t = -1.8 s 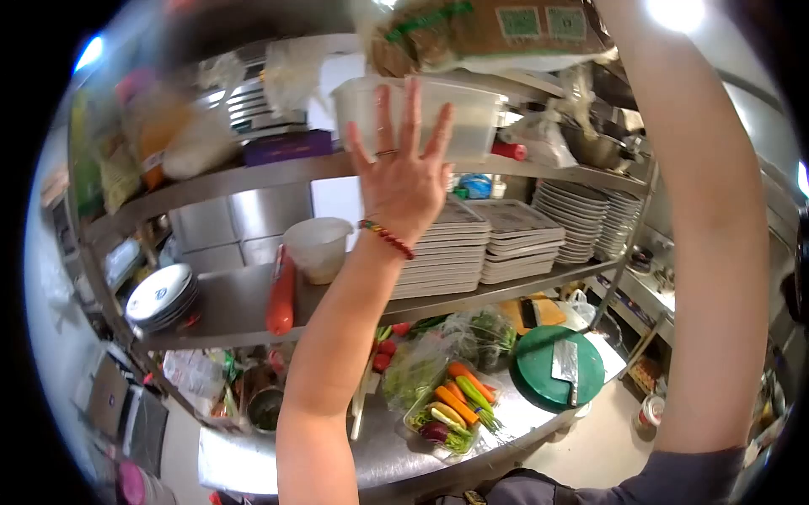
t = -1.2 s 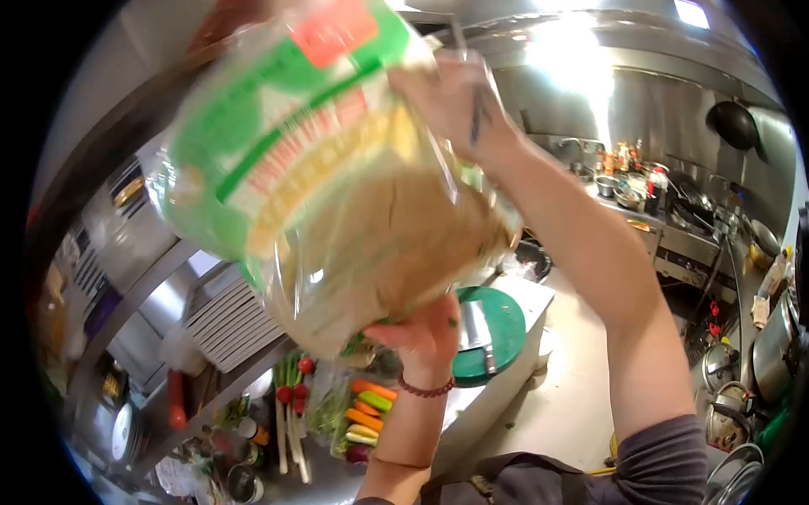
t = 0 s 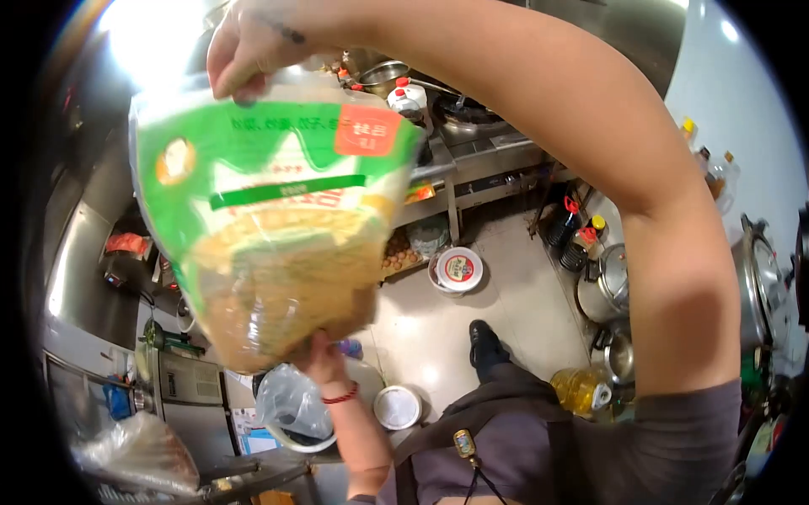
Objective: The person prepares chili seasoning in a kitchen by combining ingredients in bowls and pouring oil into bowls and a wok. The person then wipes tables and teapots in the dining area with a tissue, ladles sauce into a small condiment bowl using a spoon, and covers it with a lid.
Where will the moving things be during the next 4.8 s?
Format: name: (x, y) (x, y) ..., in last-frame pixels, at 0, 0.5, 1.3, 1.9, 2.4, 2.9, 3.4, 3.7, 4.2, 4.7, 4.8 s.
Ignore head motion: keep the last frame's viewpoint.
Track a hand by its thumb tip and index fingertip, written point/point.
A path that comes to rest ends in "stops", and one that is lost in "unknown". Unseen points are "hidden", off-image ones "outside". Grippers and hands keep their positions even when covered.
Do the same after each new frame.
green-printed bag of brown spice powder: (276, 215) (298, 76) (352, 76) (353, 73) (354, 66) stops
left hand: (322, 335)/(281, 321) (294, 131)/(280, 124) (338, 93)/(326, 85) (340, 82)/(331, 71) (339, 69)/(333, 55) (339, 63)/(335, 49) stops
right hand: (231, 106)/(230, 105) (321, 22)/(321, 24) (392, 55)/(392, 56) (399, 57)/(400, 58) (401, 55)/(401, 56) (403, 50)/(402, 52) (396, 46)/(394, 49) (393, 46)/(392, 48) (395, 46)/(394, 47) stops

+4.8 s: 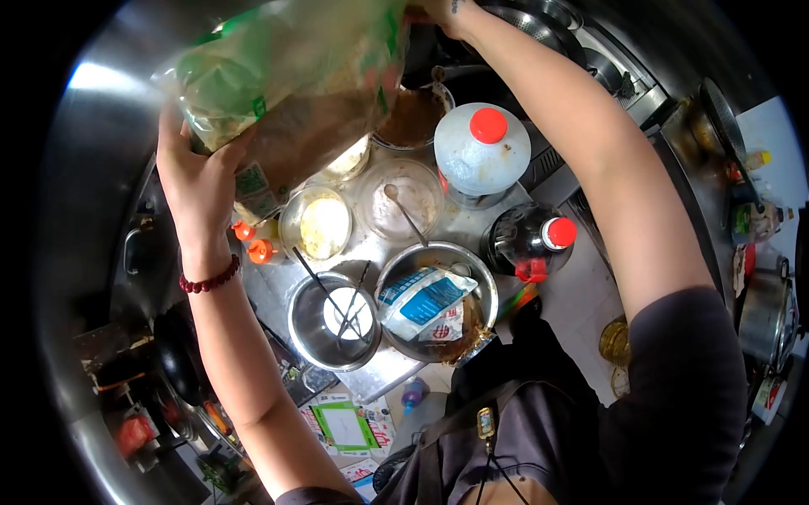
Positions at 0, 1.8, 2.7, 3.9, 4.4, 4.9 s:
green-printed bag of brown spice powder: (293, 91) hidden outside hidden hidden hidden
left hand: (250, 117)/(209, 81) (480, 486)/(450, 478) outside outside outside outside

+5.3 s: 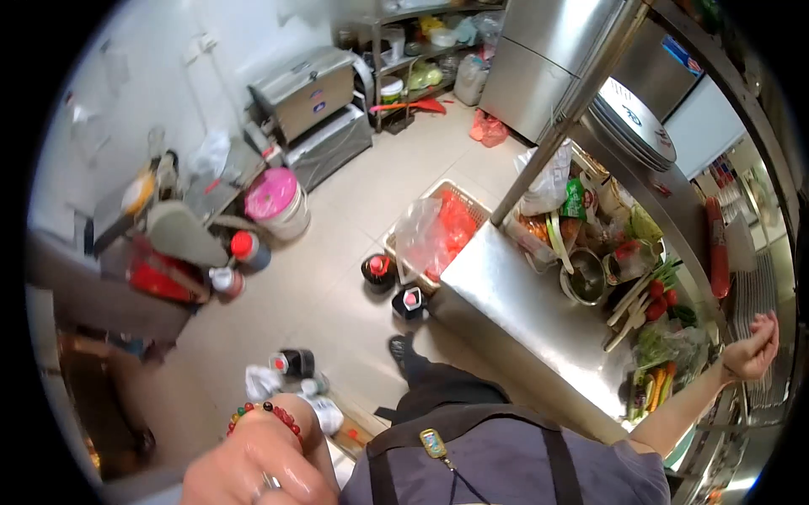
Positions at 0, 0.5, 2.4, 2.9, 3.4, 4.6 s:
large metal chili bowl with utensils: hidden hidden hidden outside (483, 2) (708, 210)
right hand: (769, 326)/(772, 316) (419, 48)/(414, 40) unknown

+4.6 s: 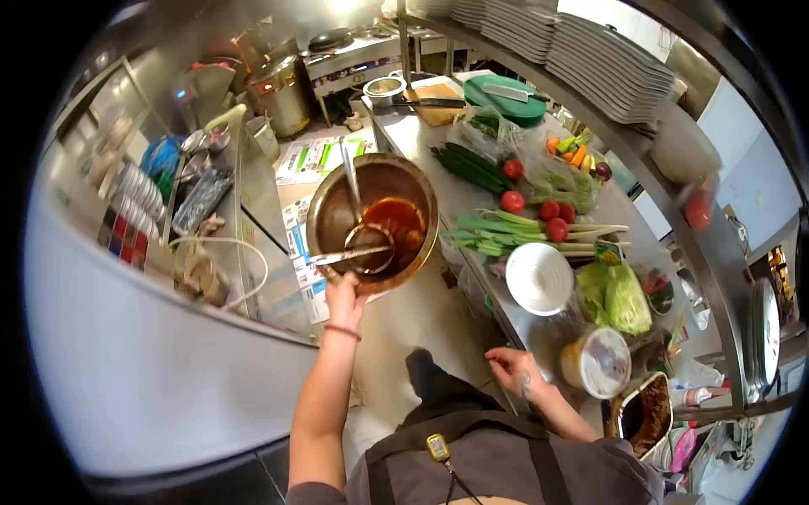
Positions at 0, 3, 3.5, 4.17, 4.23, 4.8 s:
large metal chili bowl with utensils: (372, 222) (407, 116) stops
clear bag of red chili powder: hidden hidden outside (387, 73) (388, 74) (389, 62)

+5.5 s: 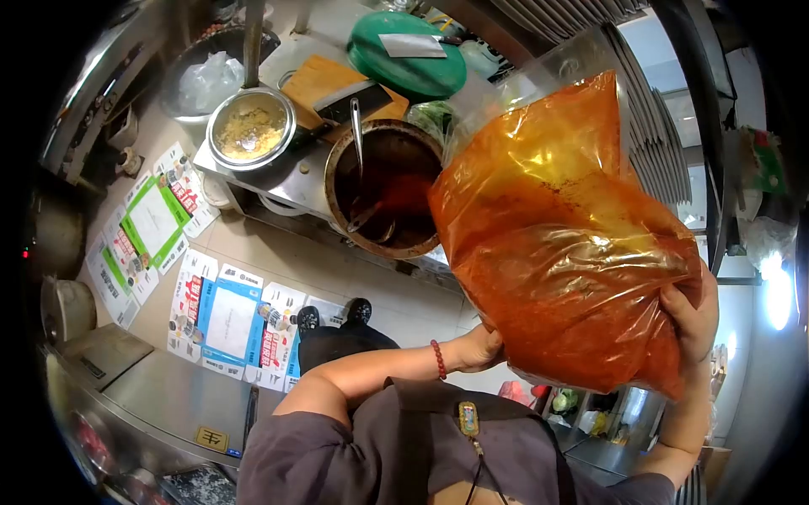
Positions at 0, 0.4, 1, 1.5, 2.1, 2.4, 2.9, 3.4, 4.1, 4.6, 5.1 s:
clear bag of red chili powder: (569, 240) (567, 247) (531, 268) (547, 252) (513, 270) (541, 272) (739, 273) (784, 324) hidden hidden hidden
left hand: (508, 335)/(537, 311) (518, 341)/(535, 318) (487, 344)/(493, 307) (505, 325)/(521, 301) (484, 335)/(482, 298) (507, 343)/(513, 280) (665, 399)/(728, 266) (763, 340)/(774, 243) (582, 100)/(502, 20) (332, 297)/(325, 287) (390, 247)/(364, 243)
right hand: (676, 291)/(668, 240) (668, 312)/(670, 258) (598, 345)/(612, 312) (632, 302)/(633, 262) (559, 343)/(569, 324) (547, 347)/(548, 321) (692, 356)/(702, 322) (714, 362)/(727, 337) unknown

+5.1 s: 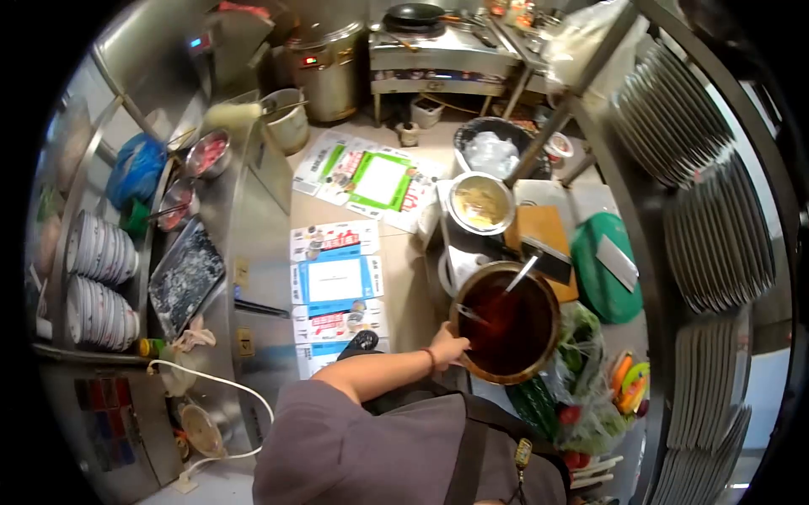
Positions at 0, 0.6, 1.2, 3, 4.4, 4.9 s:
large metal chili bowl with utensils: (506, 322) (393, 257) (323, 93) (334, 58) (480, 25) (509, 12)
left hand: (466, 343)/(458, 327) (342, 254)/(353, 250) (300, 120)/(300, 121) (322, 75)/(322, 81) (473, 30)/(470, 33) (498, 17)/(496, 18)

